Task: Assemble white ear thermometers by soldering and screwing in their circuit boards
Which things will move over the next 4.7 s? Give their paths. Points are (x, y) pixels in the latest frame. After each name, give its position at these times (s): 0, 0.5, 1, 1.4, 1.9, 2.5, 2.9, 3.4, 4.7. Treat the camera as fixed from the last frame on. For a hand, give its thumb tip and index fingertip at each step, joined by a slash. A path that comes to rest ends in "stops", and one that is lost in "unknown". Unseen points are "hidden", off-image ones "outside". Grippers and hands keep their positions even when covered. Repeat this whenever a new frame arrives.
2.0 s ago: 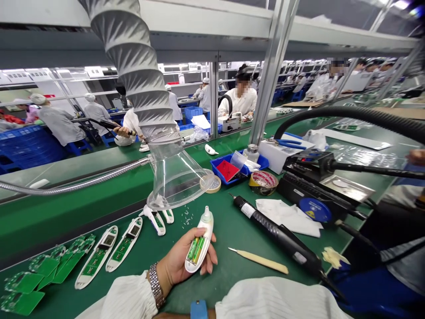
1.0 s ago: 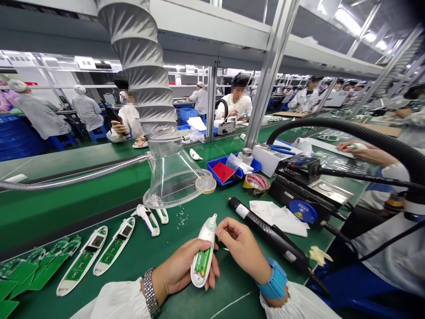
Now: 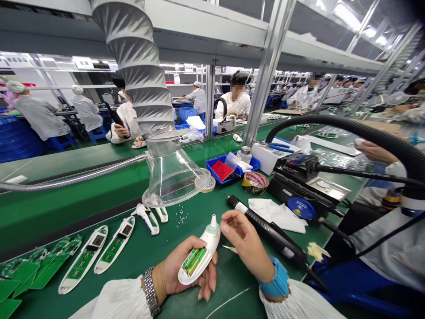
white ear thermometer body with green circuit board: (201, 254) (204, 266) (217, 265) (221, 269) (221, 271) (218, 259) (214, 261) (212, 251) (209, 231)
black electric screwdriver: (267, 230) (267, 230) (267, 230) (267, 230) (267, 230) (267, 230) (267, 230) (267, 230) (318, 252)
left hand: (203, 241)/(215, 264) (208, 252)/(216, 276) (224, 281)/(226, 247) (226, 283)/(227, 252) (224, 280)/(225, 253) (219, 270)/(218, 242) (226, 282)/(221, 256) (221, 257)/(221, 249) (220, 225)/(214, 215)
right hand: (220, 227)/(220, 222) (223, 270)/(216, 243) (229, 274)/(223, 248) (231, 275)/(224, 254) (228, 275)/(222, 255) (229, 270)/(223, 250) (236, 266)/(231, 248) (293, 225)/(272, 221) (415, 297)/(310, 221)

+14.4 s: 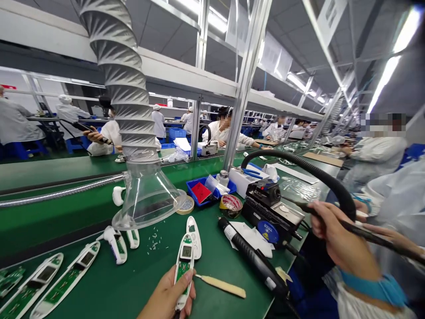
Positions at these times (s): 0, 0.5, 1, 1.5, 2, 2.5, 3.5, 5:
white ear thermometer body with green circuit board: (184, 269) (186, 266) (186, 266) (186, 267) (186, 266) (186, 266) (185, 267) (187, 259)
black-handled soldering iron: (325, 215) (280, 254) (223, 302) (222, 292) (224, 290) (221, 291) (253, 260) (234, 291)
left hand: (197, 267)/(194, 280) (199, 284)/(196, 272) (200, 285)/(196, 272) (200, 284)/(197, 273) (199, 286)/(198, 276) (200, 286)/(196, 273) (200, 283)/(197, 270) (184, 256)/(195, 253)

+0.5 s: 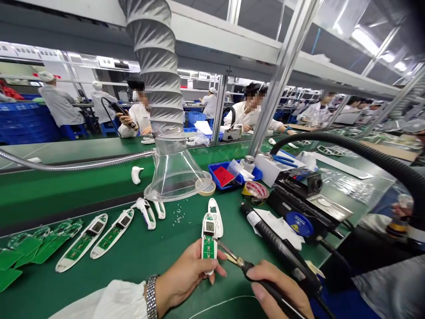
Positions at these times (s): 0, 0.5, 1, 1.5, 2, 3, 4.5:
black-handled soldering iron: (324, 251) (250, 283) (249, 274) (251, 272) (248, 273) (287, 251) (262, 276)
left hand: (223, 261)/(219, 250) (225, 263)/(219, 250) (225, 261)/(220, 251) (223, 263)/(221, 253) (224, 263)/(219, 251) (224, 260)/(220, 248) (208, 234)/(219, 233)

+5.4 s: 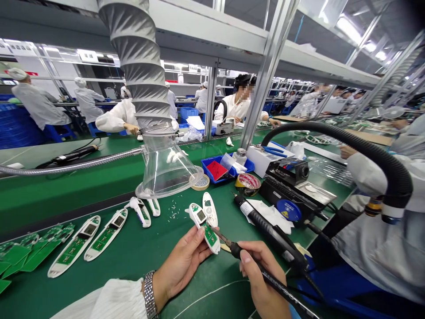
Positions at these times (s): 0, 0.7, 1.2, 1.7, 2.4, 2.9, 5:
black-handled soldering iron: (251, 261) (252, 260) (253, 261) (253, 261) (254, 260) (254, 260) (318, 174)
right hand: (243, 249)/(238, 247) (245, 249)/(239, 248) (246, 249)/(240, 248) (248, 249)/(241, 249) (248, 247)/(241, 246) (248, 247)/(241, 246) (321, 170)/(311, 175)

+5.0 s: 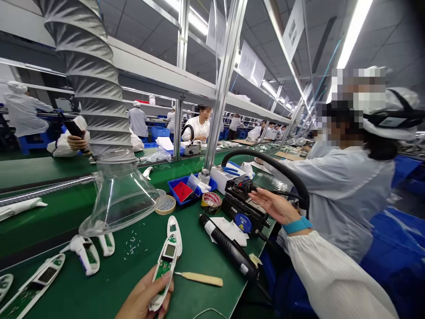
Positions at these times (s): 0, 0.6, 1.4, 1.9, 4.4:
black electric screwdriver: (228, 245) (228, 245) (221, 257) (248, 240) hidden
right hand: (257, 187)/(252, 191) (227, 245)/(217, 253) (224, 252)/(210, 259) (275, 244)/(268, 199) unknown

